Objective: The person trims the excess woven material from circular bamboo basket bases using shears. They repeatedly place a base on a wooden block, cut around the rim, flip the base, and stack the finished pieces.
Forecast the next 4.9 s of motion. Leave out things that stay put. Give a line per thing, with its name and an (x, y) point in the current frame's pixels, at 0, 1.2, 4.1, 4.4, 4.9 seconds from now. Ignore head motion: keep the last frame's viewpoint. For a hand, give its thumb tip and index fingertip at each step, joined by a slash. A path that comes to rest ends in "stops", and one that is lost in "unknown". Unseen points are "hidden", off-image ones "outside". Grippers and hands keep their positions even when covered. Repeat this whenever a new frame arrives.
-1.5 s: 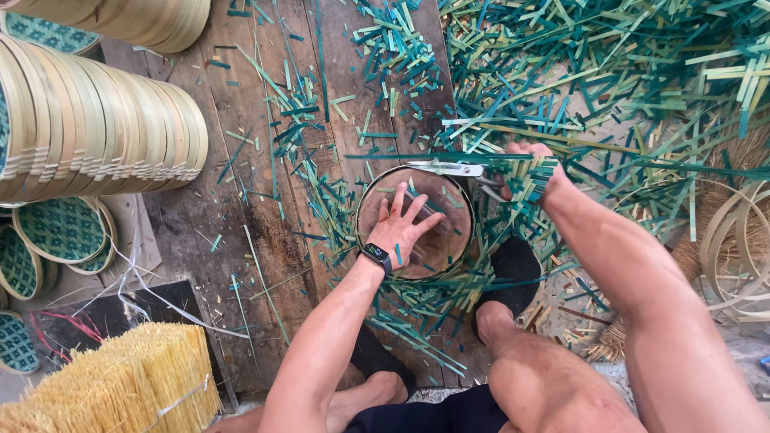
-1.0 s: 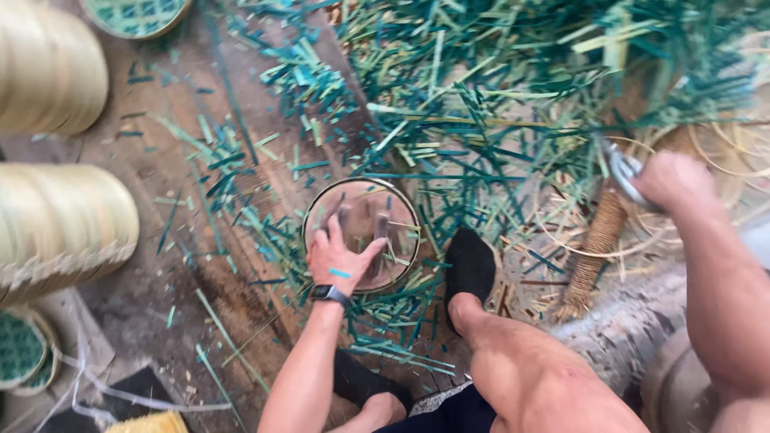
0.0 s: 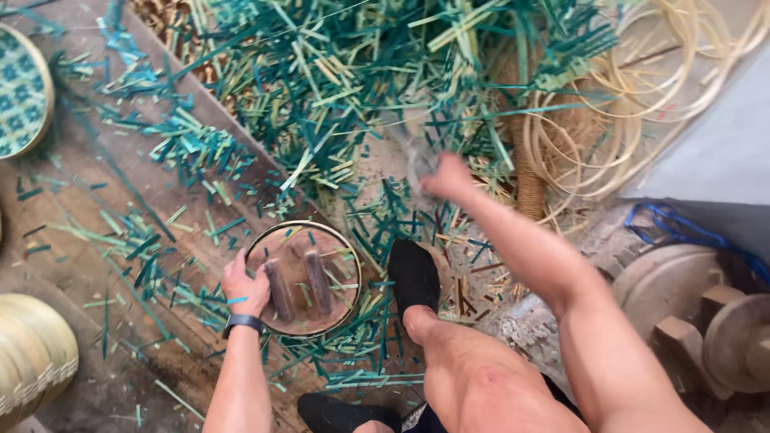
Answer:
metal shears: (417, 156) hidden (388, 186) stops
round wooden mold block with two handles: (301, 279) (301, 258) (301, 258) (301, 258) (283, 281)
green woven bamboo basket base: (301, 279) (301, 258) (301, 258) (301, 258) (283, 281)
straw hand broom: (532, 138) (532, 138) (532, 138) (532, 138) (576, 157)
small round wooden mold: hidden (433, 177) (405, 266) stops
thin bamboo hoop: (577, 144) (577, 144) (629, 38) hidden hidden
left hand: (263, 265)/(243, 247) (453, 206)/(462, 206) (255, 309)/(242, 296) (258, 307)/(246, 294) (286, 303)/(276, 288)
right hand: (420, 175)/(440, 156) (510, 275)/(525, 225) (718, 39)/(705, 39) (626, 130)/(676, 120) (564, 202)/(602, 158)

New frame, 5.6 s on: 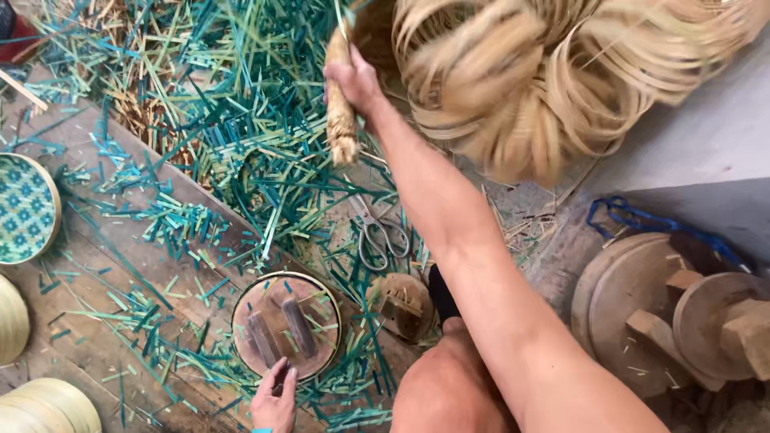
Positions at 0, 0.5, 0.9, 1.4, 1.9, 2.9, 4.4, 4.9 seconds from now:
round wooden mold block with two handles: (286, 327) (278, 322) (274, 329) (289, 343) (196, 405) outside outside outside
green woven bamboo basket base: (286, 327) (278, 322) (274, 329) (289, 343) (183, 402) outside outside outside
straw hand broom: (343, 78) (504, 262) (448, 257) (367, 183) (357, 163) (229, 332) (141, 229) (117, 357)
left hand: (292, 367)/(283, 355) (278, 334)/(246, 328) (283, 346)/(245, 356) (265, 364)/(262, 371) (197, 391)/(180, 380) outside outside outside
right hand: (327, 69)/(333, 46) (554, 321)/(536, 247) (465, 305)/(460, 270) (330, 186)/(339, 188) (384, 198)/(394, 160) (268, 332)/(269, 290) (169, 249)/(185, 221) (153, 327)/(144, 305)

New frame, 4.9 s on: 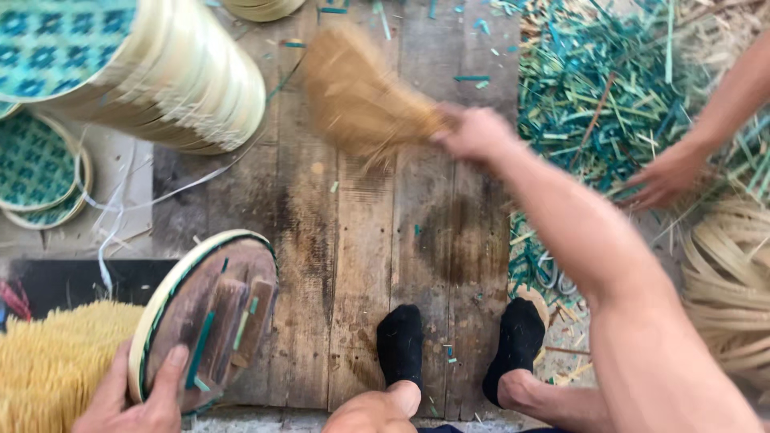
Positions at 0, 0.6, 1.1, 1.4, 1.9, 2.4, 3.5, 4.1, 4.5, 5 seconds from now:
round wooden mold block with two handles: (213, 322) (306, 293) (425, 259) (449, 262) (461, 276) (455, 271) (454, 235) (489, 249) (545, 262) (464, 124)
green woven bamboo basket base: (202, 318) (306, 291) (428, 261) (453, 264) (466, 276) (461, 271) (459, 236) (477, 232) (399, 156) outside
straw hand broom: (373, 102) (491, 202) (595, 235) (615, 275) stops
left hand: (173, 355)/(156, 332) (272, 302)/(253, 282) (381, 258)/(371, 247) (410, 269)/(404, 265) (456, 216)/(450, 208) (461, 214)/(456, 207) (425, 287)/(422, 287) (457, 276)/(438, 252) (345, 169)/(352, 169) (351, 34)/(341, 53)
right hand: (442, 135)/(449, 108) (609, 261)/(607, 215) (678, 344)/(698, 313) (645, 350)/(655, 350) (509, 255)/(512, 254) (506, 257)/(511, 256) (501, 273)/(503, 272) (503, 252)/(485, 243) (572, 258)/(544, 245) (451, 146)/(444, 85)

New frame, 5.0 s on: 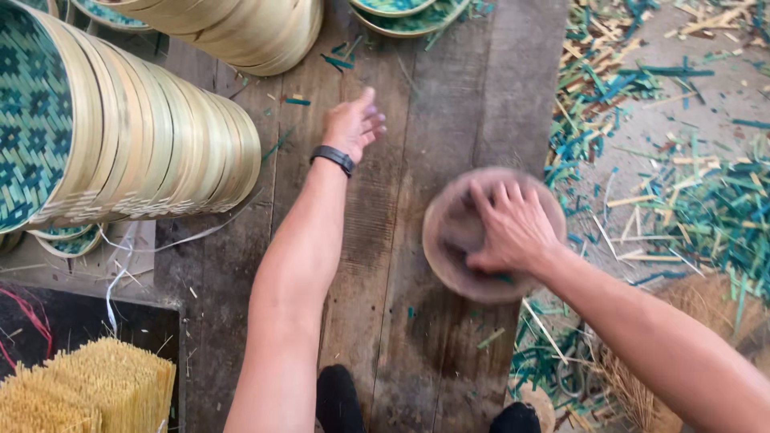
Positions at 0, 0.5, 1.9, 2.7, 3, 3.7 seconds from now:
round wooden mold block with two handles: (493, 235) (454, 146) (462, 160) (461, 158) (467, 161) (457, 169)
tall stack of green woven bases: (114, 132) (114, 132) (155, 182) (239, 56) (255, 58) (270, 48)
tall stack of brown woven bases: (235, 30) (218, 17) outside stops
left hand: (372, 86)/(366, 94) (315, 59)/(310, 53) (189, 249)/(213, 234) (335, 165)/(349, 163) (292, 173)/(309, 178) (299, 139)/(323, 147)
right hand: (473, 259)/(476, 179) (430, 166)/(466, 104) (438, 178)/(472, 121) (438, 178)/(468, 121) (441, 179)/(473, 123) (435, 191)/(460, 132)

